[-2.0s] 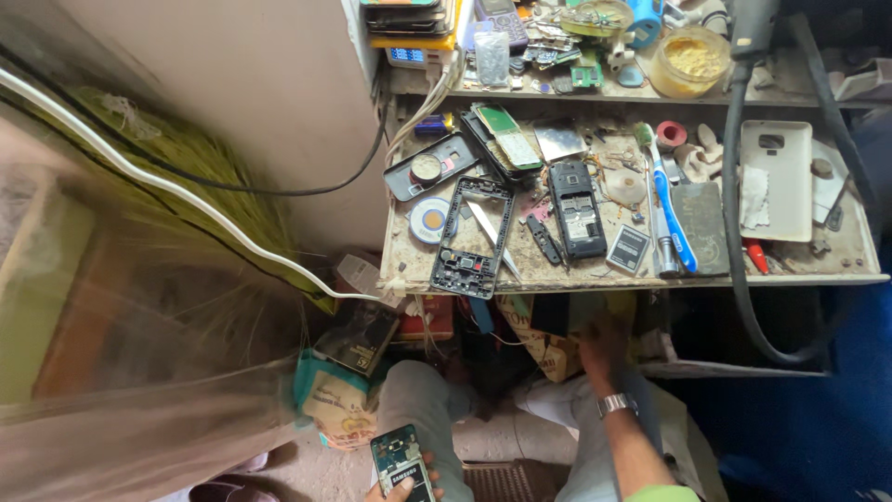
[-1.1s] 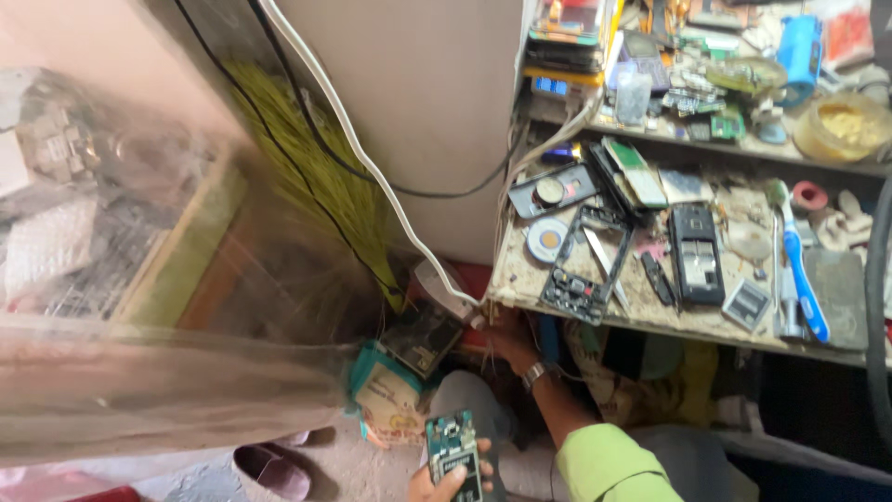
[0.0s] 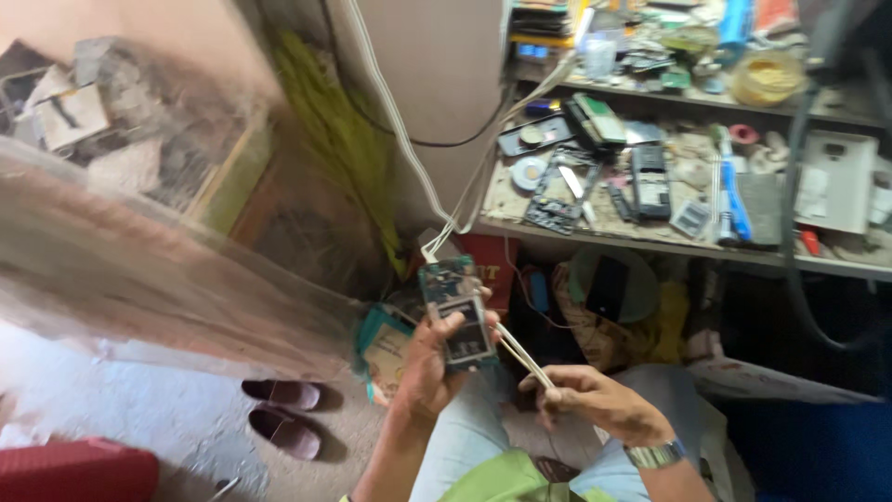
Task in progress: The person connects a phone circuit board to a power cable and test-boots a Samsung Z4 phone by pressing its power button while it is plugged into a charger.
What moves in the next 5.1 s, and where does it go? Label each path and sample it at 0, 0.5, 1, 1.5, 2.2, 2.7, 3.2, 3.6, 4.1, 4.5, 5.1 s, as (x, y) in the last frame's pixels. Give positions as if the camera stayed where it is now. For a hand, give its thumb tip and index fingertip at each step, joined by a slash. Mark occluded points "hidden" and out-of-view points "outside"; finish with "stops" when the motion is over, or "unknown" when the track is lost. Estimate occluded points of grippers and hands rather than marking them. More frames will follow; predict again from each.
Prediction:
Samsung phone with exposed circuit board and battery: (457, 314) (442, 321) (425, 334) (386, 398) (498, 390) (394, 384) (358, 404) (339, 366) (495, 358) (487, 363) (463, 318)
white charging cable: (521, 354) (553, 347) (577, 336) (592, 391) (551, 368) (496, 263) (470, 315) (506, 309) (502, 289) (519, 295) (537, 355)
left hand: (460, 317)/(478, 292) (442, 316)/(448, 289) (428, 328)/(431, 304) (391, 395)/(402, 382) (501, 401)/(522, 376) (400, 395)/(417, 366) (384, 408)/(395, 386) (349, 375)/(353, 348) (497, 366)/(512, 362) (487, 369)/(503, 354) (467, 322)/(483, 288)
right hand: (549, 389)/(521, 384) (626, 404)/(604, 356) (671, 380)/(646, 350) (637, 357)/(605, 345) (555, 346)/(542, 321) (509, 307)/(506, 298) (465, 293)/(469, 293) (500, 328)/(494, 329) (506, 265)/(499, 263) (517, 269)/(510, 267) (549, 383)/(527, 371)

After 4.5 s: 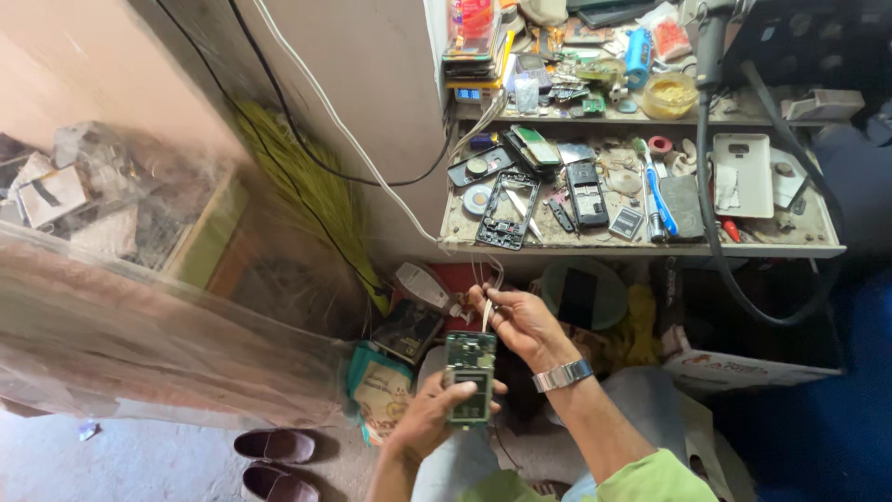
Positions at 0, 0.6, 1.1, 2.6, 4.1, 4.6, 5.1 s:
Samsung phone with exposed circuit board and battery: (468, 378) (441, 338) (392, 320) (423, 392) (469, 361) (496, 363) (497, 371)
white charging cable: (488, 310) (500, 367) (514, 348) (540, 408) (533, 336) (553, 341) (558, 348)
left hand: (468, 384)/(484, 368) (443, 340)/(458, 308) (395, 318)/(392, 289) (428, 390)/(432, 370) (480, 364)/(484, 335) (508, 377)/(517, 348) (507, 395)/(516, 371)
right hand: (493, 289)/(487, 288) (532, 391)/(512, 384) (629, 390)/(601, 361) (633, 346)/(611, 337) (523, 404)/(526, 359) (511, 414)/(516, 355) (512, 428)/(520, 367)

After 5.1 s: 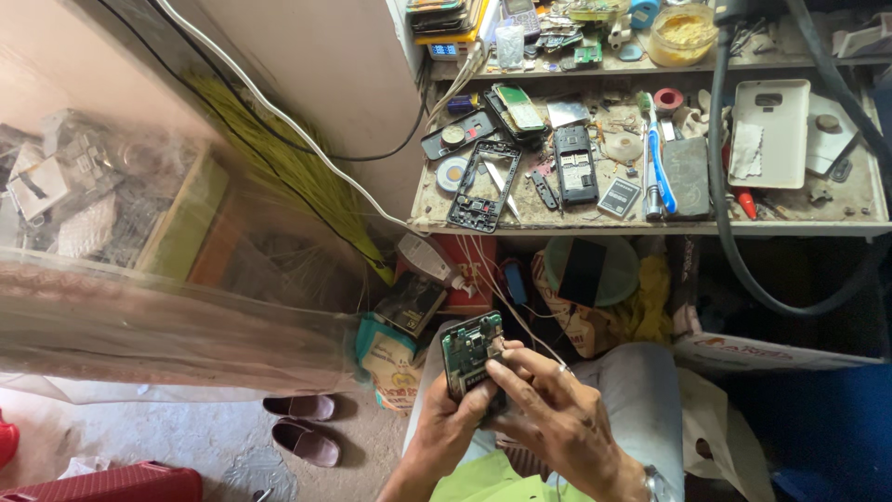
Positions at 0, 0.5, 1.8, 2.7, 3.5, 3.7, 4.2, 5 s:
Samsung phone with exposed circuit board and battery: (475, 364) (480, 373) (481, 370) (482, 373) (504, 376) (507, 399) (518, 414) (477, 299)
white charging cable: (539, 342) (546, 344) (552, 352) (555, 357) (561, 349) (559, 354) (551, 357) (544, 365)
left hand: (488, 387)/(500, 361) (496, 401)/(506, 377) (494, 397)/(510, 362) (495, 396)/(509, 361) (503, 409)/(520, 368) (483, 397)/(531, 361) (512, 453)/(551, 381) (480, 312)/(511, 261)
right hand: (488, 426)/(493, 364) (494, 434)/(499, 371) (485, 441)/(487, 378) (484, 444)/(490, 382) (501, 446)/(509, 375) (503, 457)/(520, 385) (513, 466)/(530, 390) (553, 384)/(555, 314)

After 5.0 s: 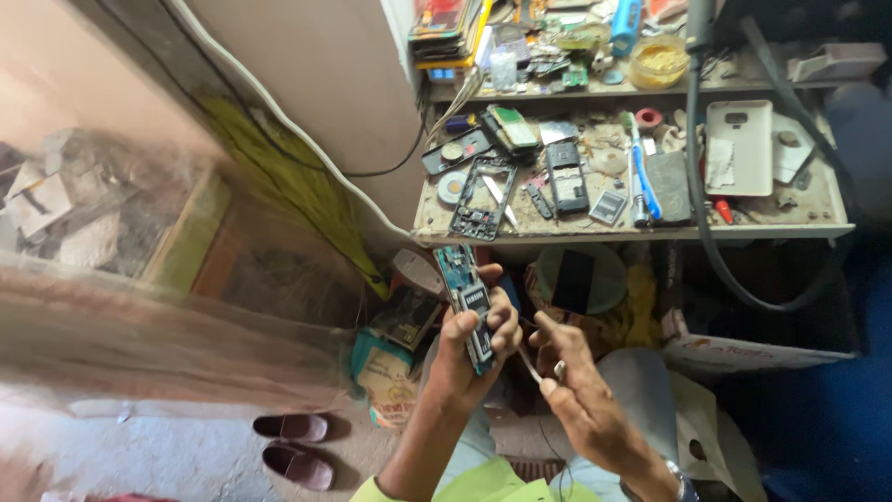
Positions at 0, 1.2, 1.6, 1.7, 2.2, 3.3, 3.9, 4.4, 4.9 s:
Samsung phone with exposed circuit board and battery: (467, 307) (457, 271) (431, 278) (435, 279) (433, 282) (432, 288) stops
white charging cable: (531, 367) (513, 340) (511, 375) (519, 371) (502, 346) (489, 353) stops
left hand: (470, 317)/(496, 272) (451, 277)/(480, 234) (426, 284)/(454, 242) (429, 284)/(456, 243) (425, 286)/(455, 241) (429, 300)/(461, 245) (437, 301)/(459, 244) (430, 298)/(454, 246) (429, 297)/(454, 247)
right hand: (540, 384)/(538, 318) (508, 348)/(499, 335) (535, 349)/(525, 345) (530, 358)/(523, 346) (522, 369)/(525, 327) (487, 359)/(487, 358) (490, 356)/(489, 357) stops

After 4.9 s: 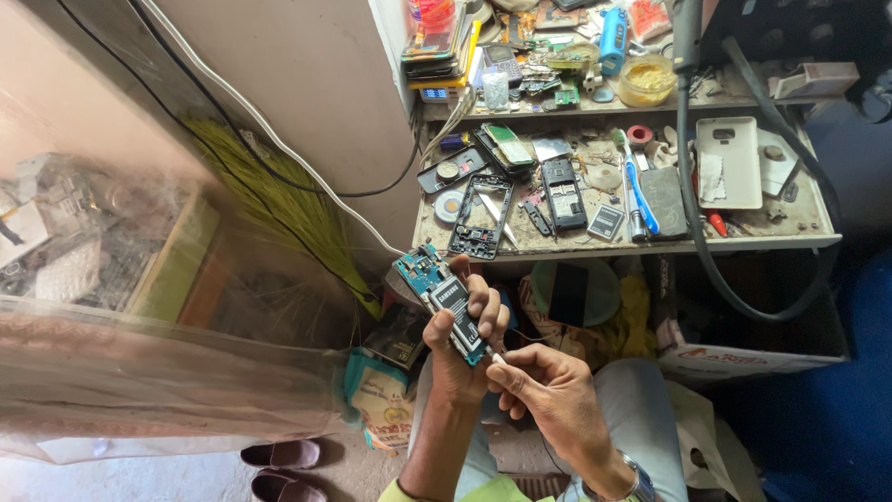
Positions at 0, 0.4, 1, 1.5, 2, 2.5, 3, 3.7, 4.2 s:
Samsung phone with exposed circuit board and battery: (443, 304) (445, 304) (448, 306) (449, 307) (449, 305) (451, 303) (451, 314) (480, 299) (494, 294)
white charging cable: (502, 363) (502, 361) (499, 361) (498, 362) (497, 365) (495, 364) (510, 405) (479, 396) (454, 276)
left hand: (444, 313)/(465, 260) (449, 316)/(465, 261) (454, 315)/(466, 262) (454, 317)/(466, 264) (458, 317)/(470, 262) (459, 318)/(471, 263) (451, 325)/(475, 272) (513, 320)/(464, 274) (521, 312)/(468, 270)
right hand: (500, 369)/(495, 366) (500, 366)/(496, 365) (498, 367)/(493, 367) (496, 369)/(491, 369) (494, 372)/(490, 370) (492, 370)/(488, 368) (522, 345)/(509, 322) (578, 382)/(569, 375) (656, 421)/(664, 417)

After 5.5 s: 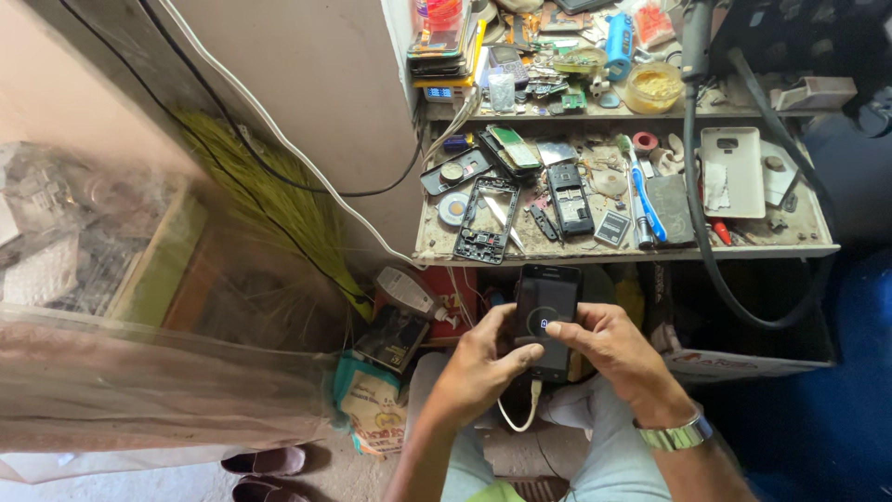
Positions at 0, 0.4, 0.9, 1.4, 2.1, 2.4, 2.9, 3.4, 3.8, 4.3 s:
Samsung phone with exposed circuit board and battery: (546, 321) (541, 319) (502, 296) (524, 322) (536, 316) (535, 306) (525, 301) (498, 273) (501, 276) (506, 285)
white charging cable: (520, 425) (527, 427) (500, 407) (512, 426) (525, 425) (526, 417) (528, 395) hidden hidden hidden
left hand: (542, 353)/(527, 310) (539, 343)/(541, 325) (502, 319)/(506, 302) (519, 341)/(522, 326) (531, 337)/(534, 323) (530, 329)/(532, 313) (520, 324)/(522, 304) (552, 304)/(554, 286) (534, 302)/(535, 285) (521, 296)/(521, 278)
right hand: (554, 329)/(543, 329) (551, 325)/(540, 326) (621, 416)/(632, 404) (595, 439)/(632, 382) (597, 427)/(634, 377) (595, 425)/(633, 379) (602, 422)/(651, 379) (602, 412)/(656, 379) (605, 420)/(659, 383) (611, 418)/(666, 381)

